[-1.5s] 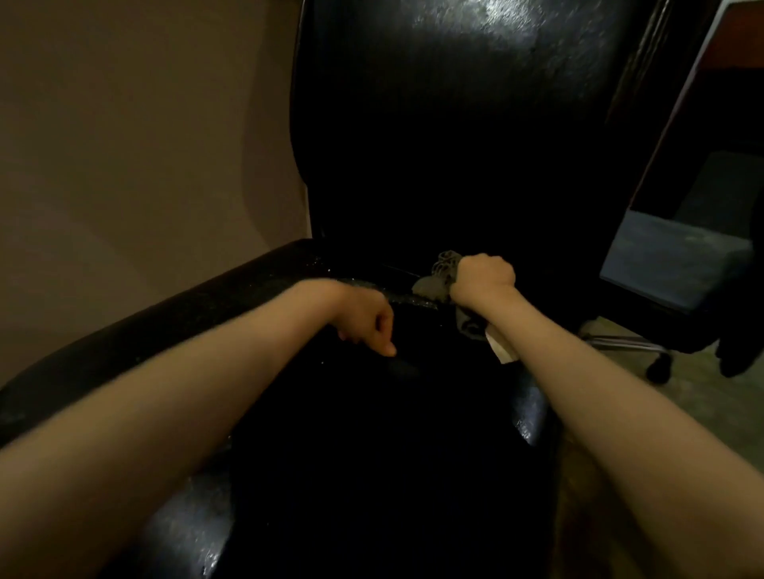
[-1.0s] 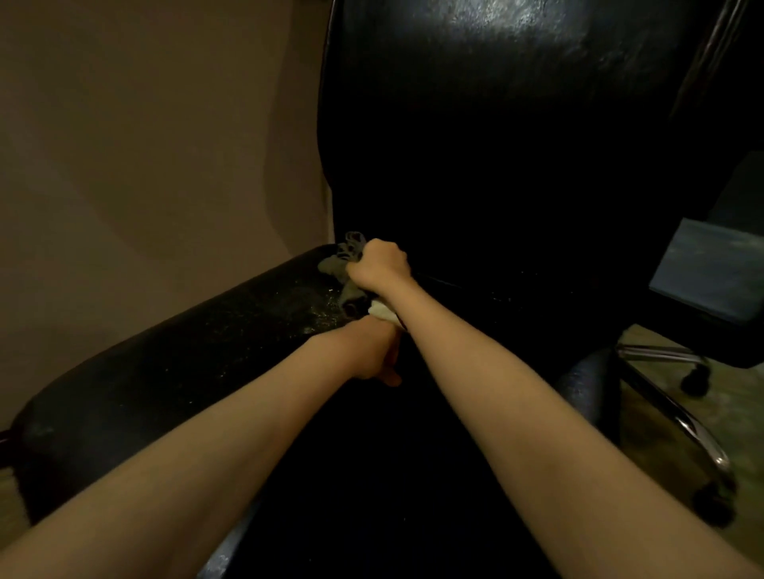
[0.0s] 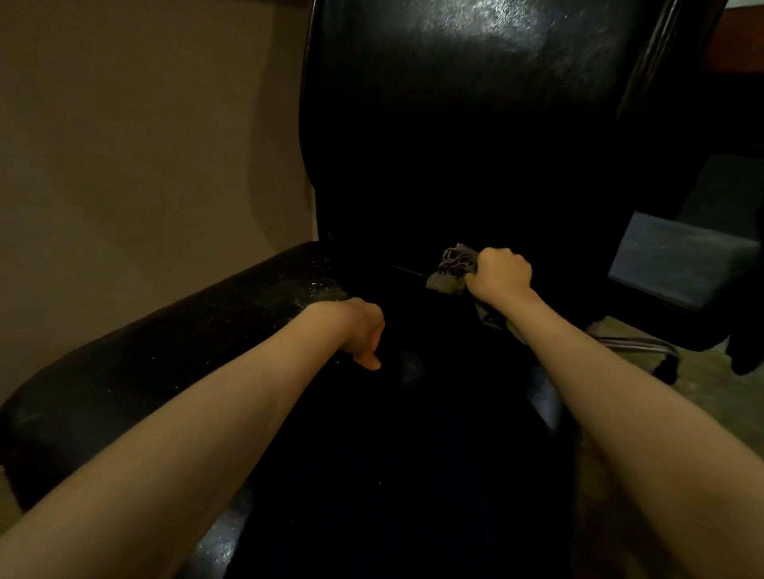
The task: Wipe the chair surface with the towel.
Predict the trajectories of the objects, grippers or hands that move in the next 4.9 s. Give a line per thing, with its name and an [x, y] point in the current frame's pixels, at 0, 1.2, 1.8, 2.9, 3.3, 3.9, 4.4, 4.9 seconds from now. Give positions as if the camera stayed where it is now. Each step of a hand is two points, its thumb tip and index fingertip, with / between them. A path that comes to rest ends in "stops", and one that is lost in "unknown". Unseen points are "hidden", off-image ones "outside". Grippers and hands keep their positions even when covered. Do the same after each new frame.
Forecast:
gray towel with white tag: [463, 277] [631, 297] [424, 281] [478, 289] [547, 280] [356, 264] [311, 304] [384, 289]
left hand: [375, 358]/[372, 345] [376, 362]/[369, 351] [416, 345]/[398, 329] [419, 348]/[408, 336] [418, 345]/[402, 333] [311, 328]/[338, 320] [300, 353]/[294, 327] [295, 356]/[277, 355]
right hand: [471, 269]/[484, 273] [597, 270]/[602, 268] [447, 285]/[430, 267] [503, 289]/[497, 273] [562, 260]/[569, 260] [368, 250]/[372, 257] [306, 273]/[320, 267] [396, 268]/[400, 264]

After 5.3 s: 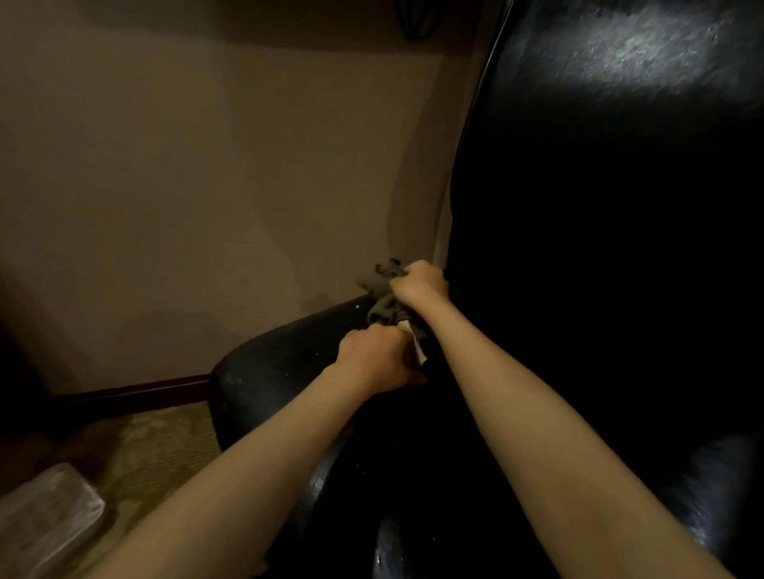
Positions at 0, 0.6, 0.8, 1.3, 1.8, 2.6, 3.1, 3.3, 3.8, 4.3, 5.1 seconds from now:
gray towel with white tag: [388, 297] [406, 285] [410, 272] [361, 292] [419, 280] [513, 296] [441, 289] [506, 323] [423, 324] [449, 359] [528, 548]
left hand: [426, 369]/[410, 357] [416, 349]/[412, 338] [417, 346]/[413, 331] [413, 344]/[412, 325] [409, 340]/[413, 327] [408, 346]/[411, 341] [390, 330]/[393, 334] [379, 351]/[394, 348] [339, 376]/[354, 382] [374, 413]/[378, 386] outside/[515, 516]
right hand: [399, 279]/[405, 278] [405, 273]/[406, 276] [412, 251]/[407, 252] [350, 280]/[347, 284] [419, 275]/[420, 272] [527, 298]/[524, 286] [448, 267]/[442, 265] [509, 298]/[511, 293] [430, 296]/[430, 298] [456, 344]/[462, 338] outside/[520, 530]

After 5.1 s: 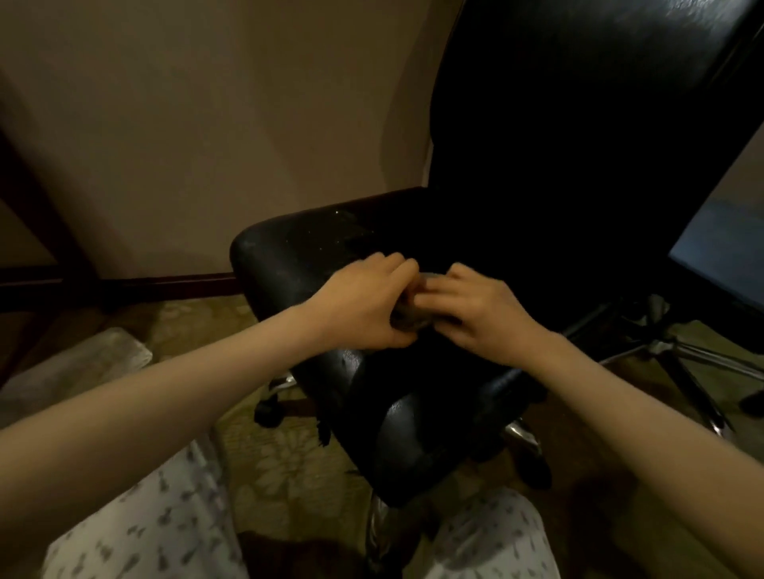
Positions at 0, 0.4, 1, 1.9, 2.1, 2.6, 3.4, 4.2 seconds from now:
gray towel with white tag: [413, 307] [392, 325] [339, 328] [328, 241] [322, 235] [265, 337] [302, 256] [324, 276]
black leather swivel chair: [495, 257] [495, 257] [476, 271] [447, 271] stops
left hand: [419, 333]/[409, 291] [395, 340]/[392, 303] [288, 307]/[282, 288] [255, 309]/[261, 302] [251, 299]/[254, 300] [255, 311]/[259, 309] [240, 306]/[244, 299] [278, 302]/[269, 302]
right hand: [433, 322]/[412, 301] [408, 340]/[389, 305] [358, 329]/[333, 308] [333, 244]/[331, 223] [330, 234]/[328, 212] [270, 336]/[245, 313] [308, 259]/[297, 235] [333, 272]/[323, 254]

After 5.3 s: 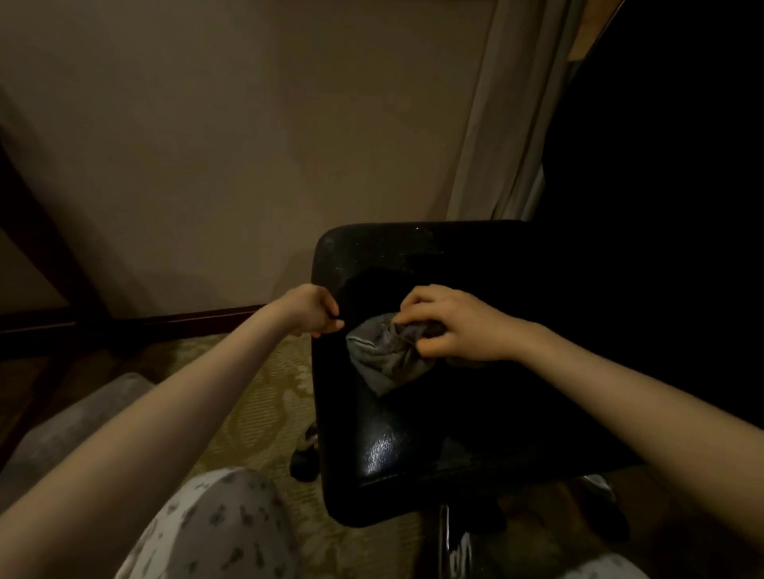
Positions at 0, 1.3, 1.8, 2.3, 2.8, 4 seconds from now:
gray towel with white tag: [396, 347] [407, 209] [404, 231] [412, 215] [305, 233] [375, 308]
black leather swivel chair: [531, 310] [514, 305] stops
left hand: [339, 326]/[336, 320] [370, 304]/[355, 298] [373, 305]/[359, 300] [371, 303]/[356, 296] [357, 300]/[355, 297] [364, 326]/[353, 289]
right hand: [410, 346]/[388, 321] [412, 208]/[413, 190] [397, 213]/[407, 216] [397, 225]/[424, 214] [299, 233]/[303, 225] [369, 329]/[359, 291]

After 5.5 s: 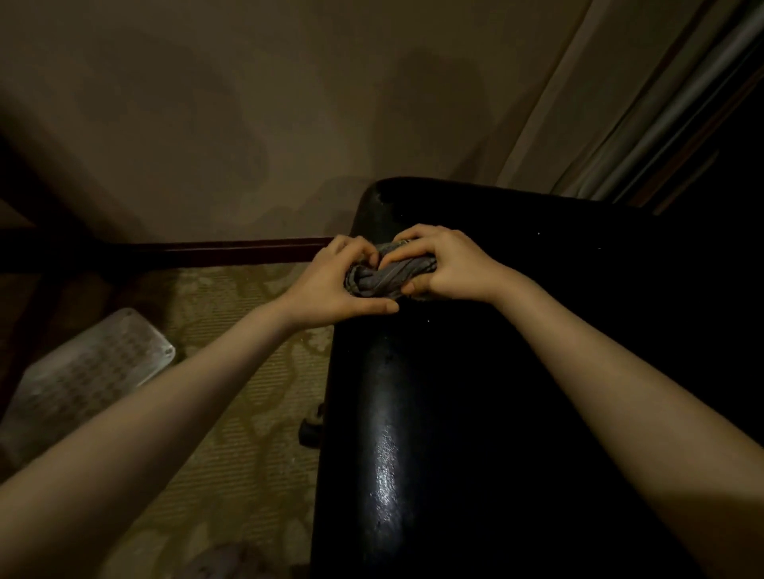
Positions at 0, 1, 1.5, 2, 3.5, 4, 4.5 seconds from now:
gray towel with white tag: [388, 273] [426, 299] [437, 208] [411, 193] [415, 288] [325, 259] [635, 480]
black leather swivel chair: [579, 328] [602, 343] [596, 336] [597, 346] [623, 333] [622, 337] [636, 335]
left hand: [396, 306]/[381, 265] [403, 327]/[395, 269] [421, 222]/[409, 192] [403, 211]/[376, 193] [399, 327]/[379, 271] [326, 298]/[289, 259] [602, 544]/[577, 426]
right hand: [398, 291]/[378, 257] [448, 359]/[506, 279] [441, 336]/[509, 270] [447, 350]/[506, 272] [500, 496]/[610, 396] [500, 491]/[607, 391] outside/[646, 525]

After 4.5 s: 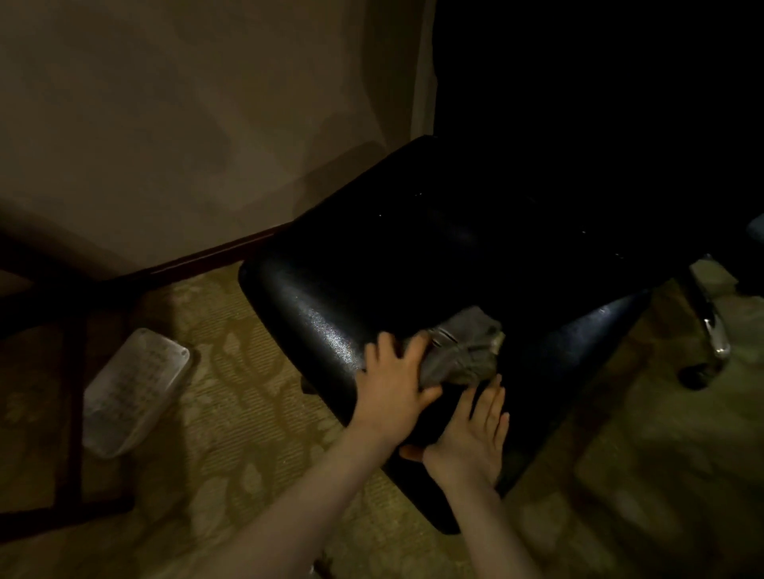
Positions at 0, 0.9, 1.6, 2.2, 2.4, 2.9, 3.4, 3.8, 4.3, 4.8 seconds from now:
gray towel with white tag: [456, 349] [291, 236] [270, 220] [277, 277] [290, 272] [421, 152] [341, 171] [395, 195] [339, 184] [291, 173]
black leather swivel chair: [501, 251] [473, 262] [473, 262] [473, 262] [473, 262] [481, 262] [456, 260] [456, 258] [439, 258] [439, 258]
left hand: [440, 387]/[423, 328] [279, 261]/[262, 231] [266, 238]/[251, 203] [277, 292]/[258, 268] [271, 274]/[256, 256] [319, 235]/[294, 197] [322, 242]/[304, 209] [324, 241]/[307, 212] [259, 199]/[259, 197] [231, 206]/[232, 171]
right hand: [403, 434]/[478, 373] [377, 372]/[459, 313] [277, 239]/[258, 197] [299, 292]/[257, 267] [307, 275]/[277, 251] [426, 161]/[445, 133] [344, 170]/[353, 165] [388, 184]/[405, 179] [329, 178]/[344, 169] [288, 178]/[299, 165]

